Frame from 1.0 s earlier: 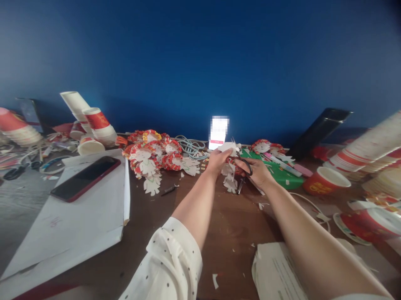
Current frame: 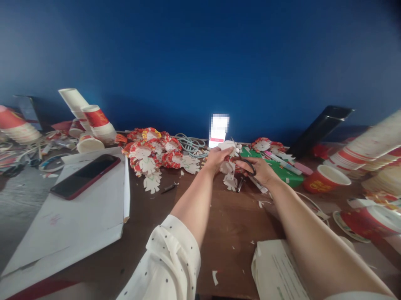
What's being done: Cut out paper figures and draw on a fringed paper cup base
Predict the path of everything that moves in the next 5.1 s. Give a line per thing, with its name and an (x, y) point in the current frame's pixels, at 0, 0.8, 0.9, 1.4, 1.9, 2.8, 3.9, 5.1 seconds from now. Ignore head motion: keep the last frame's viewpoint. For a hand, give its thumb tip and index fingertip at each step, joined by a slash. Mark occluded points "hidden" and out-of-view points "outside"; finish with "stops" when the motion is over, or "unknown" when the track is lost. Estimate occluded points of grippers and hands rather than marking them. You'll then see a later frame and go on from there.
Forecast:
black-handled scissors: (241, 159) (241, 159) (241, 157) (242, 157) (241, 157) (235, 158) (236, 158) (249, 153)
left hand: (234, 146)/(230, 148) (231, 141)/(228, 145) (233, 143)/(229, 147) (235, 147)/(230, 153) (234, 141)/(232, 150) (230, 145)/(227, 148) (231, 144)/(228, 148) (227, 141)/(226, 145)
right hand: (235, 161)/(234, 164) (234, 160)/(234, 164) (236, 158)/(235, 163) (236, 159)/(236, 163) (235, 160)/(235, 163) (231, 165)/(229, 163) (230, 161)/(230, 165) (236, 157)/(241, 148)

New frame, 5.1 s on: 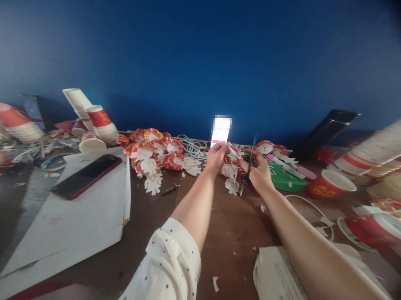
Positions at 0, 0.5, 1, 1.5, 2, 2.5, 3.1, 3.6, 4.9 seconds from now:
black-handled scissors: (251, 156) (254, 154) (255, 158) (254, 158) (252, 159) (254, 156) (239, 161) (237, 161) (235, 160)
white and red paper figure: (234, 152) (238, 153) (241, 151) (240, 158) (237, 158) (236, 157) (232, 155) stops
left hand: (229, 143)/(228, 148) (233, 144)/(231, 151) (236, 149)/(233, 152) (239, 151)/(235, 154) (239, 149)/(235, 153) (236, 150)/(233, 152) (232, 148)/(230, 151) stops
right hand: (238, 160)/(243, 150) (240, 157)/(244, 153) (243, 155)/(247, 152) (243, 158)/(246, 153) (242, 158)/(244, 155) (242, 156)/(245, 153) (228, 161)/(233, 164) (227, 165)/(232, 164) (231, 166)/(232, 163)

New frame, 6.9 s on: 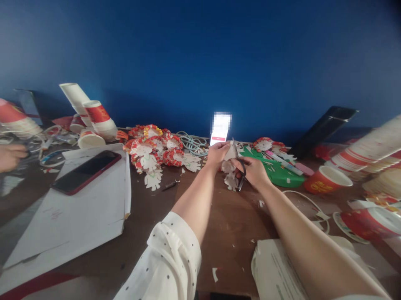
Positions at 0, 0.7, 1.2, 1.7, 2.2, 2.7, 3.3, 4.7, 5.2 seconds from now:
black-handled scissors: (239, 157) (238, 157) (238, 157) (244, 155) (252, 153) (254, 155) (260, 150) (236, 155) (237, 156)
white and red paper figure: (231, 152) (231, 152) (230, 152) (232, 152) (233, 154) (237, 154) (239, 153) (225, 140) (225, 142)
left hand: (232, 143)/(231, 144) (232, 144)/(232, 145) (232, 144)/(231, 146) (232, 143)/(230, 145) (235, 144)/(232, 146) (240, 148)/(236, 148) (243, 154)/(240, 151) (230, 142)/(227, 144) (230, 142)/(228, 143)
right hand: (229, 159)/(232, 161) (228, 162)/(231, 163) (229, 161)/(231, 163) (236, 155)/(237, 158) (240, 153)/(243, 150) (243, 155)/(246, 149) (248, 151)/(253, 144) (230, 159)/(230, 163) (230, 158)/(232, 164)

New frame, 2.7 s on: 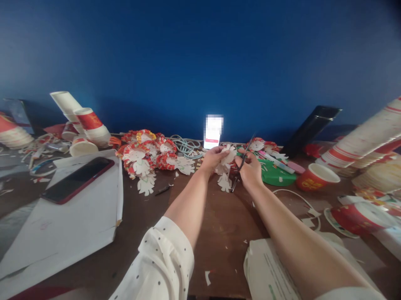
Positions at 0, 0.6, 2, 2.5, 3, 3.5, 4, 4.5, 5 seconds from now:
black-handled scissors: (245, 156) (250, 151) (227, 157) stops
white and red paper figure: (229, 155) (231, 154) (217, 142) stops
left hand: (231, 150)/(228, 150) (235, 155)/(232, 152) (222, 144)/(219, 146) (222, 144)/(220, 145) (224, 144)/(220, 144) stops
right hand: (234, 156)/(238, 150) (239, 152)/(244, 145) (221, 161)/(223, 164) stops

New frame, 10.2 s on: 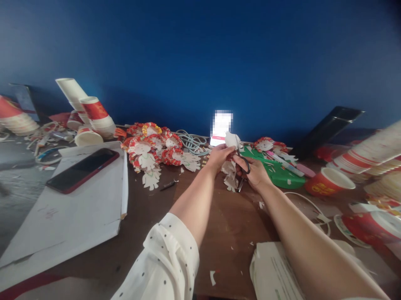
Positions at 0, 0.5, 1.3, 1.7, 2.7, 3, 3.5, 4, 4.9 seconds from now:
black-handled scissors: (240, 155) (239, 156) (238, 156) (239, 155) (239, 156) (238, 156) (262, 152) stops
white and red paper figure: (232, 142) (229, 141) (229, 141) (229, 141) (229, 140) (228, 139) (239, 143) (246, 146) (240, 152)
left hand: (237, 146)/(234, 149) (234, 142)/(231, 147) (235, 143)/(231, 149) (236, 142)/(233, 147) (236, 142)/(233, 146) (234, 140)/(231, 146) (244, 148)/(239, 150) (244, 151)/(240, 151) (237, 158)/(233, 158)
right hand: (234, 156)/(237, 165) (233, 158)/(234, 164) (231, 158)/(229, 159) (232, 155)/(230, 159) (232, 157)/(230, 160) (230, 159)/(229, 160) (251, 148)/(253, 144) (254, 150)/(255, 144) (249, 153)/(250, 147)

